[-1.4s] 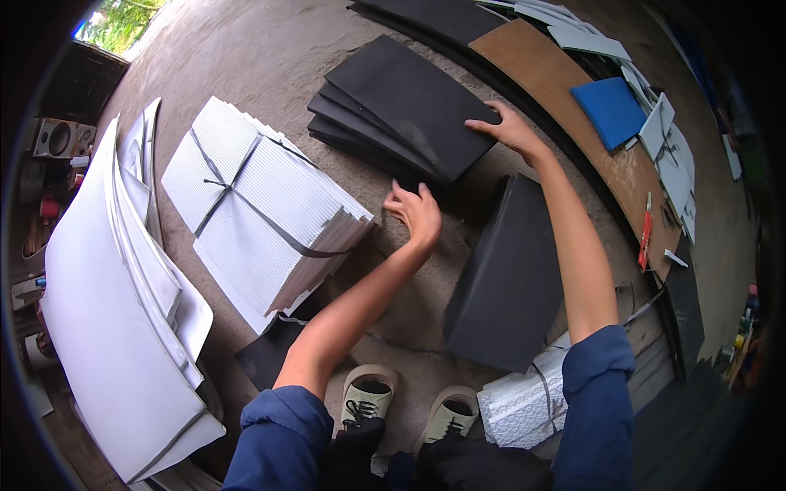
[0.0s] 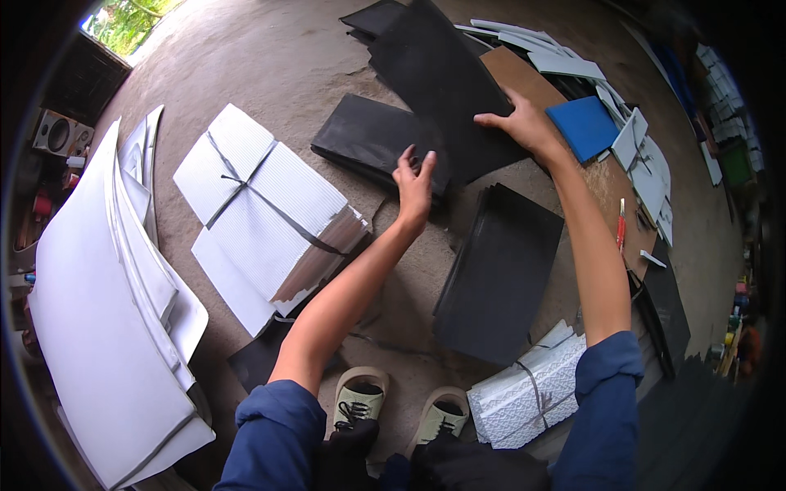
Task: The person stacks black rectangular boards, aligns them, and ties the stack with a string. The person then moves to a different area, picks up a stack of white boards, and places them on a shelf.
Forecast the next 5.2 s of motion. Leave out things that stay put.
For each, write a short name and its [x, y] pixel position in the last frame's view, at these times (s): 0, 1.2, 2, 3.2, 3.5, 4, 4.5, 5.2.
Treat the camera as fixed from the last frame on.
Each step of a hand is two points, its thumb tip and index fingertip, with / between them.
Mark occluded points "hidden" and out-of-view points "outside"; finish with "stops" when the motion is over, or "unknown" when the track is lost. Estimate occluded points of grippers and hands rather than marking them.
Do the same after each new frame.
fanned bunch of black boards: [442, 86] [487, 98] [471, 295] [471, 295] [471, 295] [471, 295] [471, 295] [452, 114]
thick bunch of black boards: [372, 139] [350, 72] [504, 88] [459, 144] [542, 224] [536, 228] [524, 197] [518, 219]
left hand: [433, 154]/[411, 149] [400, 125]/[342, 130] [504, 149]/[446, 123] [403, 173]/[397, 163] [497, 250]/[485, 234] [429, 196]/[416, 197] [462, 201]/[454, 203] [459, 164]/[420, 171]
right hand: [478, 119]/[492, 85] [492, 122]/[504, 115] [558, 131]/[571, 118] [544, 283]/[562, 278] [566, 266]/[567, 238] [570, 276]/[574, 258] [570, 238]/[569, 211] [548, 247]/[558, 236]

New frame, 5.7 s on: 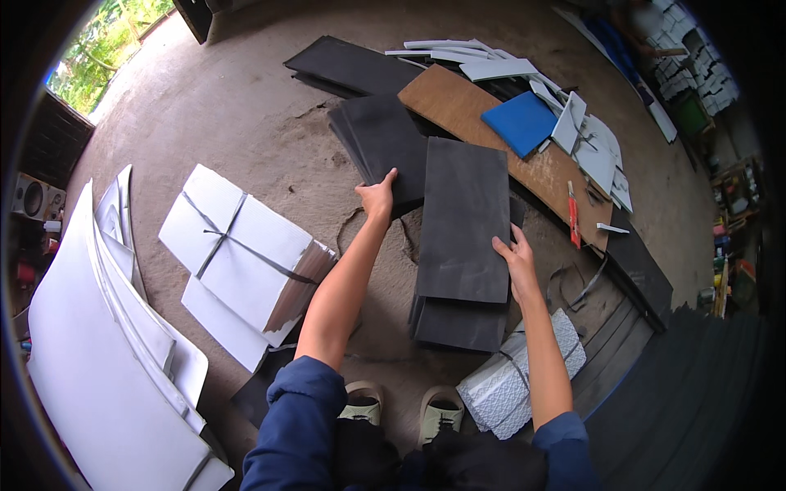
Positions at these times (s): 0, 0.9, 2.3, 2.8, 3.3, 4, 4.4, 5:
fanned bunch of black boards: [383, 147] [358, 190] [366, 180] [363, 177] [366, 183] [358, 197] stops
thick bunch of black boards: [465, 221] [457, 216] [469, 252] [469, 256] [472, 255] hidden hidden hidden
left hand: [396, 172]/[360, 187] [355, 202]/[321, 208] [368, 202]/[355, 202] [353, 221]/[340, 218] [383, 220]/[338, 221] [449, 202]/[417, 163] [409, 208]/[399, 196] [466, 258]/[452, 216]
right hand: [494, 239]/[505, 224] [486, 234]/[498, 217] [490, 283]/[516, 262] [488, 283]/[516, 262] [489, 281]/[518, 261] [534, 178]/[538, 164] [514, 260]/[551, 218] [497, 283]/[533, 247]

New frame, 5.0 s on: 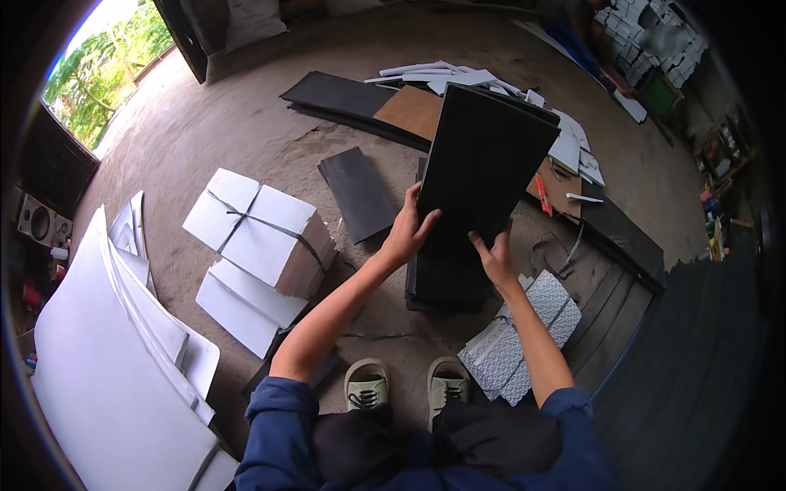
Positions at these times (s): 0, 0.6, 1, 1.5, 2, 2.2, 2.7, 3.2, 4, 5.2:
fanned bunch of black boards: [359, 194] [359, 194] [359, 194] [360, 192] [353, 162] [385, 175] [451, 182] [477, 190] hidden hidden
wide black board: [272, 370] [272, 370] [272, 370] [272, 370] [272, 370] [272, 370] [272, 370] [272, 370] [272, 370] [255, 382]
left hand: [440, 209]/[425, 180] [442, 247]/[418, 215] [372, 218]/[347, 211] [374, 219]/[347, 225] [366, 199]/[341, 201] [386, 214]/[366, 207] [367, 208]/[368, 218] [444, 171]/[422, 154] [359, 277]/[362, 259] [234, 385]/[222, 392]
right hand: [471, 230]/[496, 200] [473, 255]/[494, 239] [445, 225]/[460, 196] [440, 227]/[449, 201] [436, 206]/[454, 179] [410, 178]/[422, 152] [476, 197]/[483, 149] [501, 197]/[503, 175] [412, 214]/[408, 186] [314, 371]/[277, 348]

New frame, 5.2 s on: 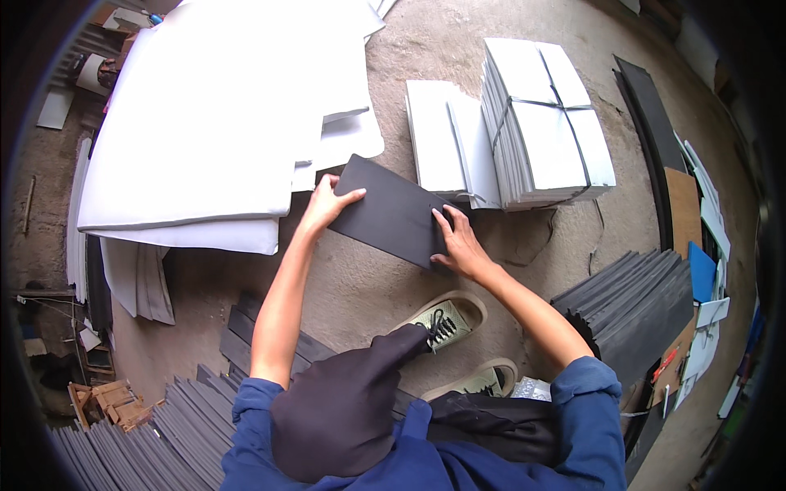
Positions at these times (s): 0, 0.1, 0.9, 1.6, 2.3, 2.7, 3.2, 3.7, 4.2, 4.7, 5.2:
wide black board: [386, 211] [379, 197] [735, 210] [689, 279] [686, 281] [690, 353] [683, 381] [682, 313] [675, 367] [676, 345] [646, 316]
narrow black board: hidden hidden hidden hidden [678, 208] [727, 305] [727, 305] [727, 305] [727, 305] [727, 305] hidden
narrow black board: hidden hidden hidden hidden hidden hidden hidden hidden [653, 317] [682, 193] [615, 199]
left hand: [364, 192]/[339, 182] [355, 174]/[326, 156] [697, 203]/[690, 181] [669, 236]/[666, 226] [639, 203]/[636, 192] [641, 326]/[651, 271] [673, 294]/[668, 267] [686, 277]/[677, 280] [627, 337]/[651, 279] [666, 179]/[670, 158] [611, 193]/[616, 172]
right hand: [434, 258]/[436, 209] [423, 252]/[430, 204] [723, 236]/[730, 243] [693, 313]/[709, 315] [697, 307]/[707, 311] [694, 381]/[700, 381] [681, 411]/[687, 409] [681, 348]/[688, 345] [678, 395]/[684, 398] [679, 376]/[687, 377] [654, 343]/[667, 337]

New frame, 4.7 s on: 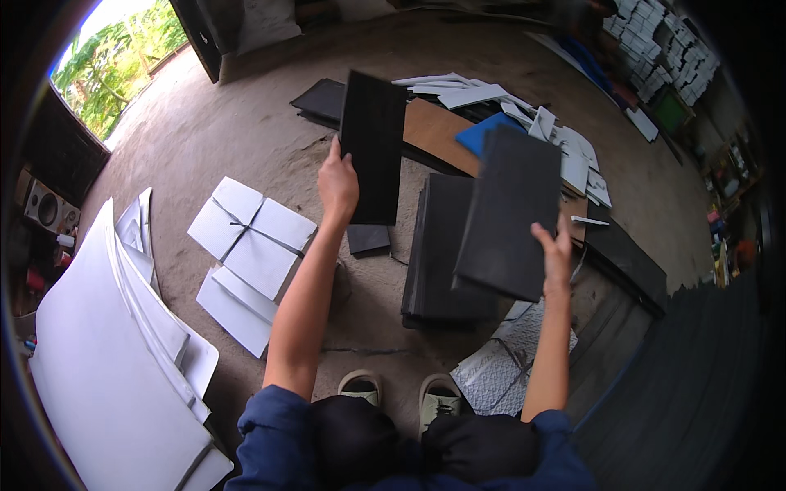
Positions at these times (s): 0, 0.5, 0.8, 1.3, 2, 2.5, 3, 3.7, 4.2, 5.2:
tall stack of black boards: [445, 252] [445, 252] [445, 252] [457, 246] [457, 248] [455, 247] [473, 260] [433, 262] [433, 264] [444, 226]
wide black board: [510, 214] [463, 233] [468, 234] [461, 240] [458, 244] [467, 239] [519, 241] [485, 266] [492, 263] [517, 230]
narrow black board: [371, 147] [366, 203] stops
left hand: [350, 160]/[339, 143] [360, 204]/[347, 188] [395, 207]/[392, 196] [445, 224]/[420, 201] [403, 258]/[408, 248] [402, 276]/[403, 280] [437, 264]/[423, 269] [408, 269]/[371, 240] [410, 274]/[374, 242] [401, 274]/[387, 251]
right hand: [536, 225]/[552, 207] [485, 244]/[498, 220] [488, 247]/[503, 223] [477, 253]/[503, 232] [490, 271]/[496, 261] [426, 264]/[440, 230] [501, 253]/[522, 233] [473, 273]/[489, 260] [470, 265]/[491, 248] [476, 279]/[487, 260]

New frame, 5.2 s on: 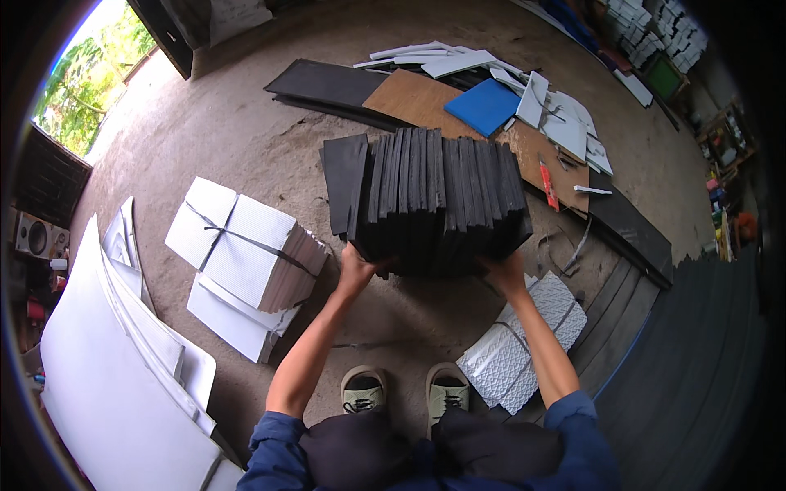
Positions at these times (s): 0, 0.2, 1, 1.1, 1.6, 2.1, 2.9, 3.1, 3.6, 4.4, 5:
tall stack of black boards: [438, 203] [452, 201] [438, 248] [435, 247] [493, 237] [478, 236] [445, 224] [438, 223] [429, 222] [434, 223] [450, 221]
wide black board: [518, 203] [543, 203] [493, 248] [491, 247] [564, 236] [533, 218] [445, 224] [438, 223] [429, 222] [434, 223] [450, 221]
dark tying string: [390, 243] [390, 243] [390, 243] [390, 243] [390, 243] [390, 243] hidden hidden hidden [459, 275] [483, 192]
left hand: [395, 260]/[378, 235] [400, 231]/[369, 196] [403, 251]/[378, 237] [404, 252]/[377, 238] [453, 236]/[438, 233] [436, 239]/[413, 238] [389, 203]/[403, 206] [385, 208]/[404, 215] [404, 202]/[408, 218] [405, 199]/[409, 210] [422, 204]/[412, 159]
right hand: [477, 259]/[487, 236] [501, 237]/[517, 216] [474, 252]/[487, 239] [475, 252]/[491, 241] [538, 235]/[562, 219] [511, 235]/[524, 223] [505, 213]/[499, 204] [488, 204]/[487, 193] [483, 194]/[476, 199] [485, 283]/[483, 267] [491, 173]/[486, 188]

